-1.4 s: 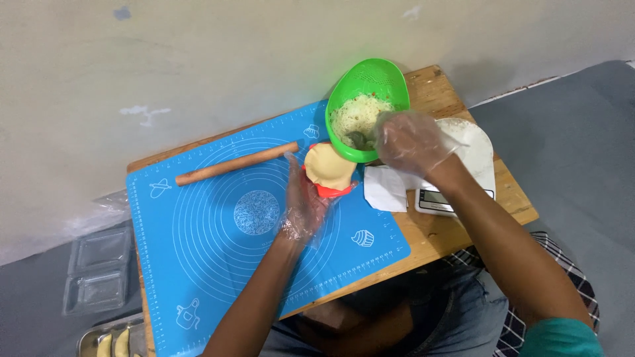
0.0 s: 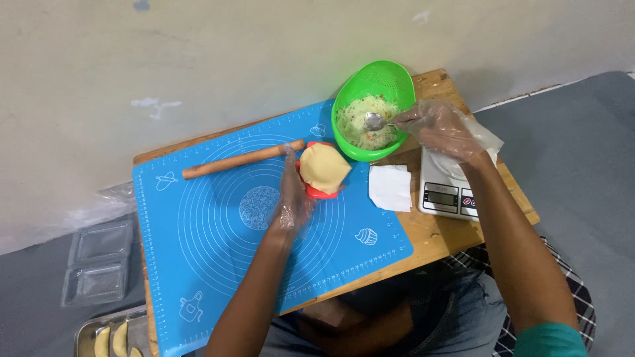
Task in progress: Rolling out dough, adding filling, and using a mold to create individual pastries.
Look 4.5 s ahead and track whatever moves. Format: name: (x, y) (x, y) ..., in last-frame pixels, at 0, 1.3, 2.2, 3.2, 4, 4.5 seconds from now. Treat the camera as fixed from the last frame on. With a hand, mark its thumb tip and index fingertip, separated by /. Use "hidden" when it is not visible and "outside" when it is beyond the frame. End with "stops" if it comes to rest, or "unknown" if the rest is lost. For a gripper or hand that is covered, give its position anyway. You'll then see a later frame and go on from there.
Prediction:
metal spoon: (385, 122) (373, 137) (394, 115) (355, 154) (333, 170) (331, 157)
pastry dough wrapper: (324, 167) (330, 167) (323, 176) (325, 181) (324, 173) (317, 170)
left hand: (285, 146)/(315, 150) (295, 142)/(327, 149) (283, 142)/(320, 155) (288, 140)/(326, 161) (288, 136)/(329, 149) (273, 138)/(313, 141)
right hand: (404, 129)/(397, 124) (399, 137)/(394, 142) (409, 120)/(407, 114) (372, 156)/(366, 152) (354, 167)/(347, 169) (363, 157)/(360, 156)

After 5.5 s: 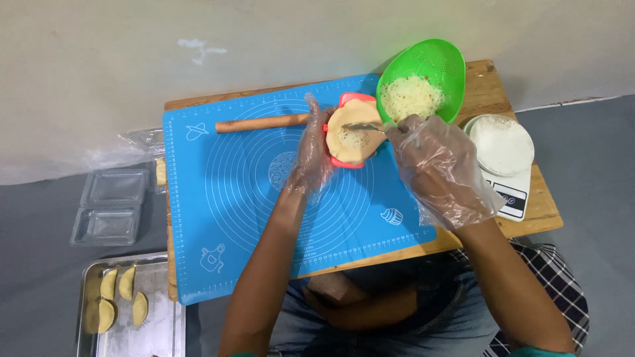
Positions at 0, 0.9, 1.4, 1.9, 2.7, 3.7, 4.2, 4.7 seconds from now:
metal spoon: (373, 127) (372, 132) (375, 135) (374, 143) (380, 142) (383, 138) (418, 120) (425, 130)
right hand: (399, 138)/(392, 133) (402, 131)/(401, 153) (403, 137)/(385, 122) (403, 153)/(400, 154) (406, 157)/(400, 147) (423, 143)/(409, 137) (446, 107)/(436, 127) (447, 132)/(446, 123)

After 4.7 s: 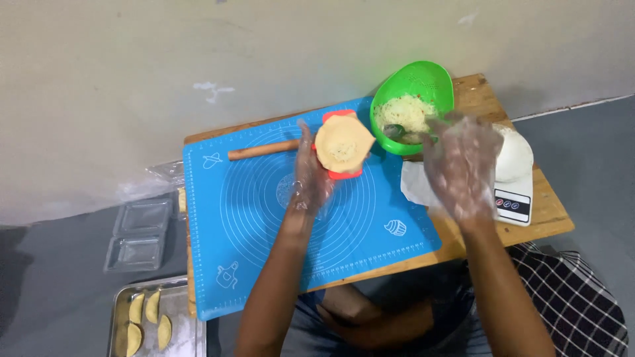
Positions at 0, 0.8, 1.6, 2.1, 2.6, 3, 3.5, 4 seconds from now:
metal spoon: (409, 133) (424, 127) stops
red pastry mold: (342, 145) (381, 184) (418, 226) (415, 224) (390, 234) (367, 261) (362, 259) (358, 251)
pastry dough wrapper: (343, 144) (382, 182) (424, 220) (422, 219) (399, 233) (364, 254) (358, 256) (353, 247)
left hand: (300, 121)/(337, 119) (348, 161)/(365, 153) (411, 229)/(409, 230) (414, 228)/(402, 235) (360, 216)/(376, 205) (357, 225)/(367, 205) (356, 233)/(344, 216) (356, 245)/(353, 229)
right hand: (428, 133)/(428, 125) (408, 213)/(408, 207) (419, 244)/(438, 229) (415, 237)/(426, 209) (415, 225)/(405, 208) (372, 248)/(368, 223) (351, 279)/(364, 252) (358, 265)/(367, 238)

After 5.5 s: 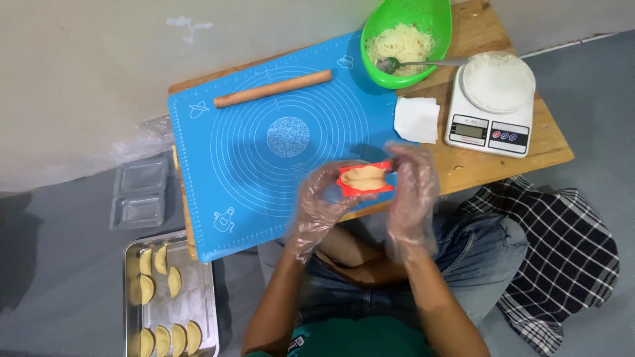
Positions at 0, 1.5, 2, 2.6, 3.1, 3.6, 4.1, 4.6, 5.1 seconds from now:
red pastry mold: (364, 179) (329, 151) (320, 167) (301, 157) stops
small dough scrap: hidden (393, 205) (432, 211) (567, 325) hidden hidden hidden hidden hidden
black and white checkered cloth: (558, 253) (558, 253) (558, 253) (558, 253) (569, 249) (568, 248) (583, 258) (609, 240) (608, 241)
left hand: (372, 199)/(357, 164) (304, 145)/(330, 146) (338, 144)/(323, 152) (460, 203)/(469, 194) (531, 278)/(540, 267) (516, 259)/(520, 244) (549, 238)/(545, 235) (593, 213)/(585, 208) (601, 219)/(583, 214)
right hand: (398, 162)/(382, 153) (395, 196)/(407, 182) (444, 210)/(438, 200) (548, 318)/(562, 320) (570, 326)/(571, 327) (558, 316)/(570, 321) (627, 331)/(630, 332) outside (618, 288)/(621, 284)

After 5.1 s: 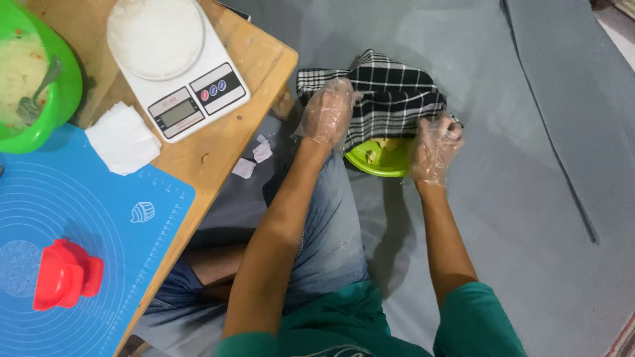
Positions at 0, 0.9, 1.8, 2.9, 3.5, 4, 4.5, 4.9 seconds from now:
red pastry mold: (67, 275) (67, 275) (82, 256) hidden (95, 262) (48, 286) (67, 282) (73, 267)
black and white checkered cloth: (387, 99) (372, 131) (325, 156) stops
left hand: (360, 92)/(348, 97) (351, 156)/(351, 152) outside outside outside outside outside outside
right hand: (420, 133)/(419, 129) (386, 237)/(388, 239) outside outside outside outside/(0, 318) outside outside

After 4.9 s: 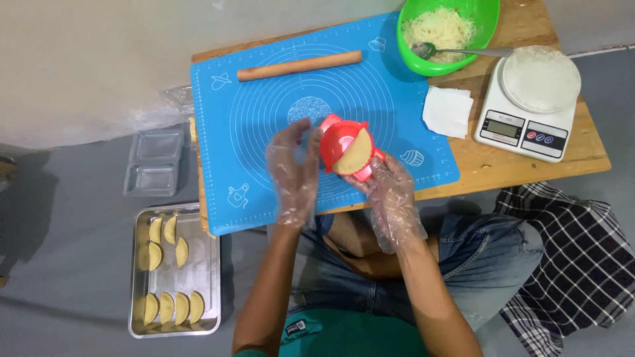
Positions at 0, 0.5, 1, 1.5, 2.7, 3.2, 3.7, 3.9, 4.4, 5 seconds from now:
red pastry mold: (348, 149) (349, 139) (341, 141) (345, 124) stops
pastry dough wrapper: (354, 154) (341, 146) (304, 151) (125, 188) (178, 193) (178, 198) (184, 200) (185, 202) (187, 206) (181, 206)
left hand: (320, 129)/(314, 124) (349, 145)/(339, 142) (324, 158)/(323, 146) (163, 190)/(157, 186) (188, 200)/(181, 192) (176, 200)/(177, 199) (190, 195)/(187, 201) (195, 200)/(189, 197) (195, 205)/(191, 201) (185, 203)/(184, 201)
right hand: (373, 156)/(370, 147) (363, 153)/(368, 143) (342, 157)/(344, 151) (372, 126)/(381, 118) (372, 126)/(380, 125) (384, 127)/(387, 125) (363, 129)/(366, 132) (361, 129)/(365, 131) stops

